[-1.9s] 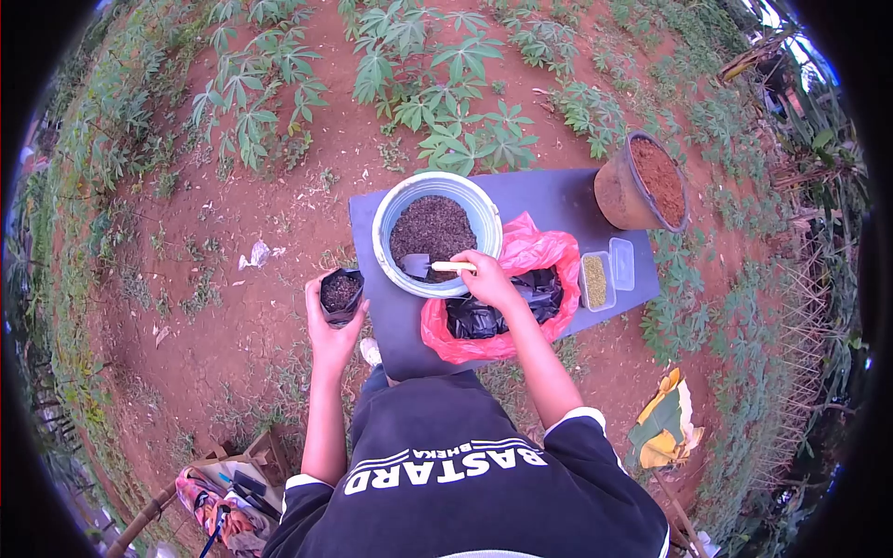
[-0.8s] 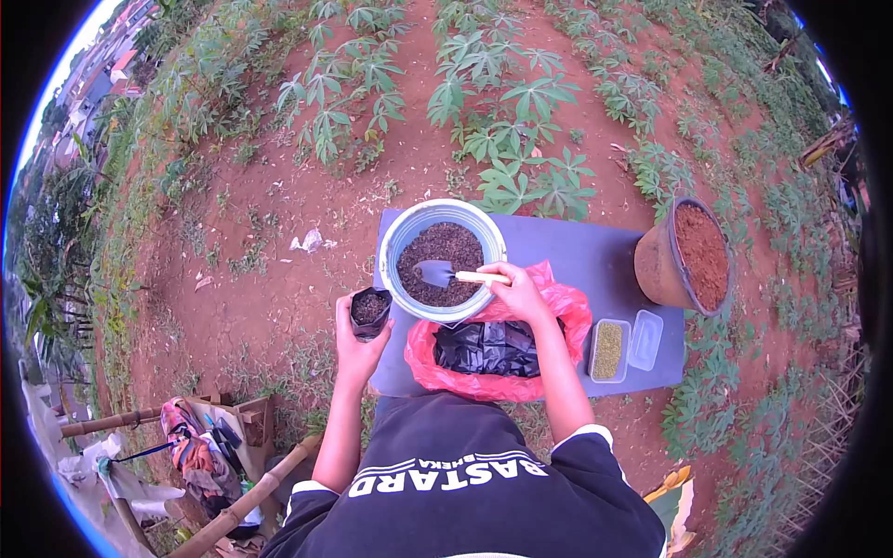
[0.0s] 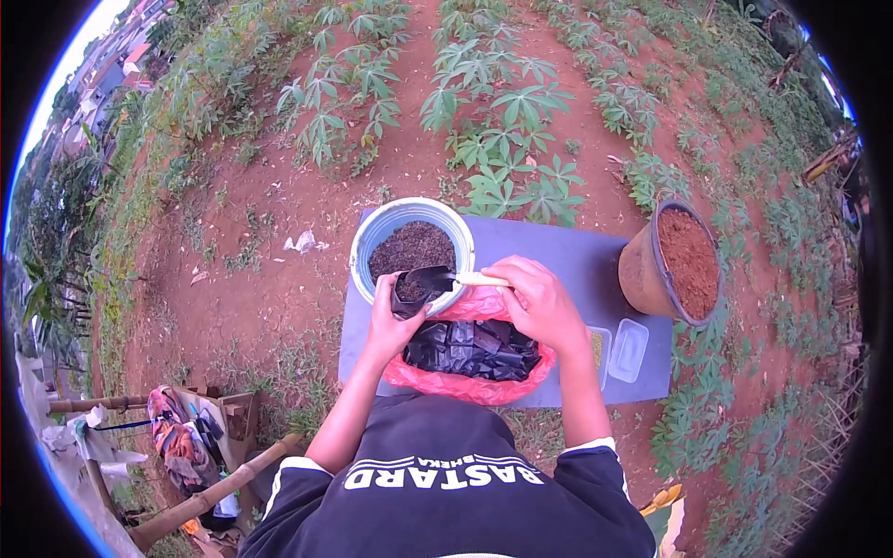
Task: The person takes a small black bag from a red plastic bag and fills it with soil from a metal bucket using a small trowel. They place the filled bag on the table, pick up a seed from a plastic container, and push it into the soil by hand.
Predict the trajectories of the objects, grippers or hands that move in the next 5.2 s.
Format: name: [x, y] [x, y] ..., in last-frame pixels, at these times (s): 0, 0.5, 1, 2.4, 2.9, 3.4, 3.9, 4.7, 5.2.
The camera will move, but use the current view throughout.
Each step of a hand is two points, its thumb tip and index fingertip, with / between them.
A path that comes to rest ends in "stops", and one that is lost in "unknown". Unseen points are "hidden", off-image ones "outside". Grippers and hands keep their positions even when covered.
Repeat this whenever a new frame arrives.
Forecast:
small trowel with pale handle: [455, 278] [458, 288] [458, 291] [419, 285] [426, 289] [426, 273] [365, 262] [349, 259] [409, 262]
small black planting bag: [409, 294] [409, 306] [408, 313] [312, 278] [318, 278] [323, 278] [324, 278] [310, 277] [328, 283]
left hand: [427, 308]/[406, 276] [431, 317]/[407, 279] [429, 324]/[405, 287] [326, 294]/[313, 262] unknown
right hand: [504, 288]/[491, 273] [517, 302]/[502, 288] [519, 302]/[504, 291] [429, 286]/[424, 277] [437, 293]/[433, 284] [440, 281]/[434, 266] [376, 269]/[366, 251] [364, 280]/[337, 255] [428, 275]/[420, 257]

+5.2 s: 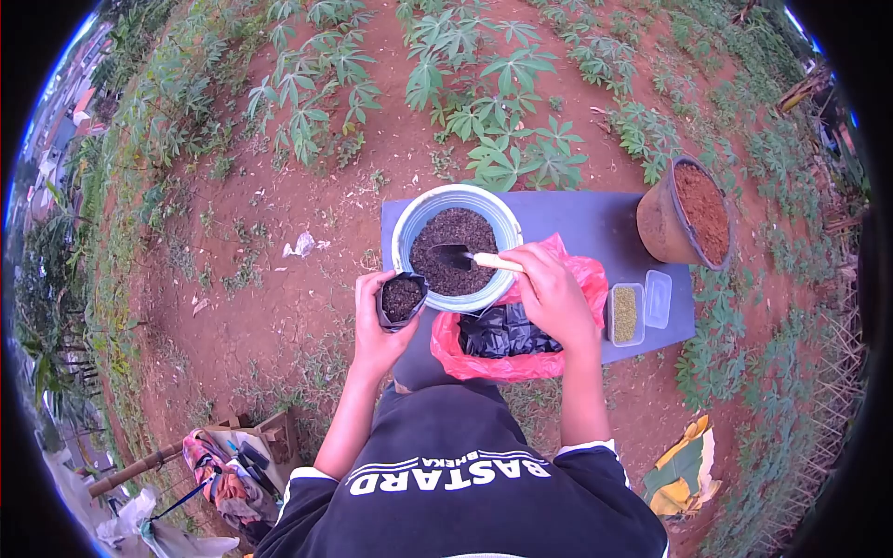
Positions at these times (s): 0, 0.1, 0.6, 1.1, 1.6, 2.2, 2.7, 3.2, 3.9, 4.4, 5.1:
small black planting bag: [402, 300] [414, 300] [462, 269] [484, 287] [500, 309] [505, 331] [537, 311] [619, 244] [613, 231] [604, 222] [606, 221]
left hand: [420, 309]/[393, 273] [430, 310]/[402, 269] [487, 291]/[457, 252] [506, 303]/[481, 262] [511, 319]/[488, 272] [506, 351]/[488, 296] [523, 346]/[525, 286] [612, 261]/[605, 239] [605, 224]/[600, 224] [602, 222]/[595, 225] [613, 233]/[596, 209]
right hand: [519, 273]/[508, 257] [511, 273]/[500, 258] [511, 271]/[503, 255] [518, 283]/[514, 239] [515, 345]/[506, 287] [493, 360]/[502, 309] [528, 339]/[533, 290] [617, 264]/[618, 233] [613, 244]/[614, 218] [613, 232]/[608, 214] [610, 227]/[603, 211]

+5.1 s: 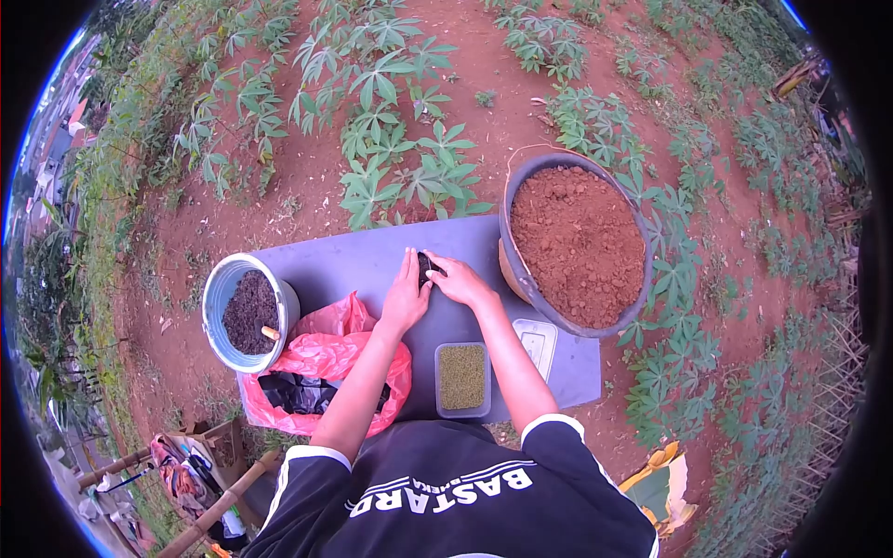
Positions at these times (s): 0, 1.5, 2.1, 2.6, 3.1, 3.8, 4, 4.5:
small black planting bag: [424, 266] [434, 244] [434, 243] [436, 238] [442, 240] stops
left hand: [429, 282]/[410, 252] [432, 260]/[428, 231] [443, 262]/[418, 225] [444, 248]/[429, 217] [450, 245]/[435, 227] [454, 238]/[440, 226] [454, 239]/[440, 225] [432, 238]/[428, 236]
right hand: [429, 274]/[427, 251] [443, 257]/[446, 236] [452, 268]/[458, 238] [449, 265]/[459, 233] [450, 267]/[456, 239] [453, 266]/[456, 239] [454, 266]/[457, 240] [451, 248]/[460, 251]

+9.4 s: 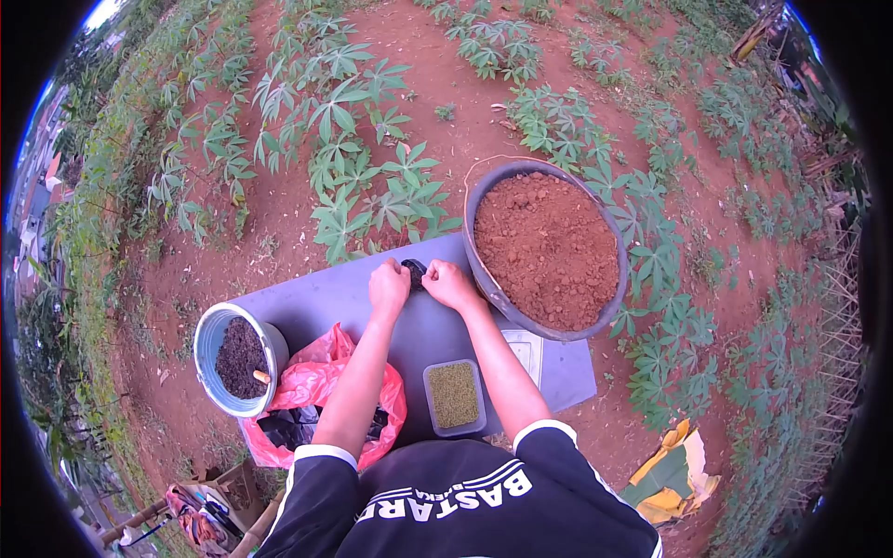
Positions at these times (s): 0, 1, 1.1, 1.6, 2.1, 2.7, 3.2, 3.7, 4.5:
small black planting bag: [414, 273] [416, 277] [417, 278] [416, 296] [411, 314] [413, 306] [410, 294] [413, 281] [409, 277]
left hand: [402, 267]/[394, 272] [399, 274]/[395, 269] [399, 275]/[395, 268] [398, 292]/[397, 288] [403, 308]/[403, 307] [404, 294]/[404, 294] [397, 286]/[396, 283] [396, 271]/[394, 272] [393, 266]/[386, 271]
right hand: [423, 278]/[432, 278] [424, 271]/[432, 266] [426, 272]/[430, 265] [430, 302]/[426, 290] [414, 308]/[419, 305] [421, 288]/[425, 290] [415, 294]/[420, 285] [426, 276]/[426, 270] [421, 277]/[425, 262]

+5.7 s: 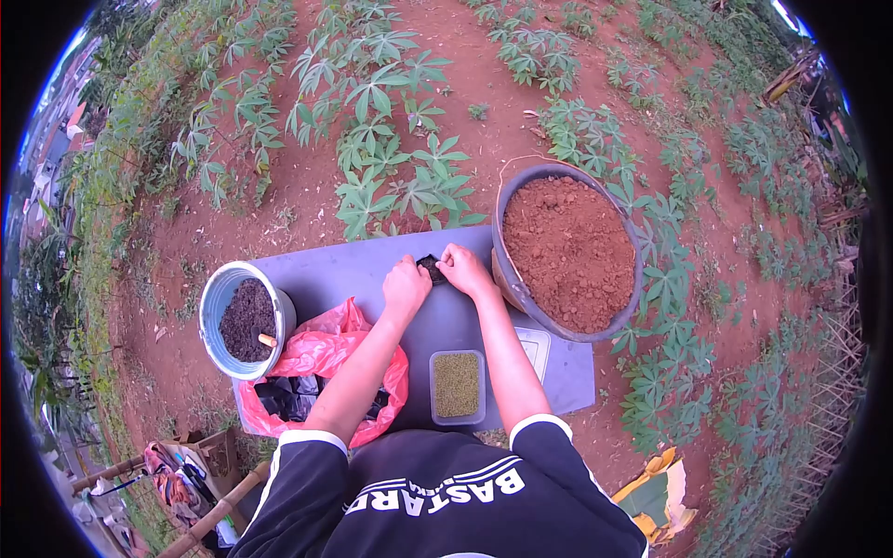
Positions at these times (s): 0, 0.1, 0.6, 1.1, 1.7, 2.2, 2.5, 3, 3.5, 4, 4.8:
small black planting bag: [431, 269] [432, 270] [432, 279] [436, 276] [435, 278] [434, 276] [434, 276] [434, 276] [432, 287] [388, 302] [375, 309]
left hand: [421, 267]/[410, 267] [419, 269]/[409, 272] [416, 281]/[408, 280] [422, 275]/[412, 263] [432, 294]/[421, 261] [409, 288]/[407, 269] [380, 330]/[386, 319] [370, 363]/[376, 359] [360, 368]/[368, 362] [372, 334]/[374, 309] [342, 331]/[367, 302]
right hand: [438, 264]/[448, 260] [438, 265]/[446, 261] [449, 272]/[453, 268] [452, 281]/[449, 259] [439, 292]/[446, 261] [448, 313]/[457, 282] [452, 339]/[449, 318] [444, 316]/[446, 299] [433, 292]/[439, 289] [393, 317]/[401, 314] [378, 361]/[389, 308]

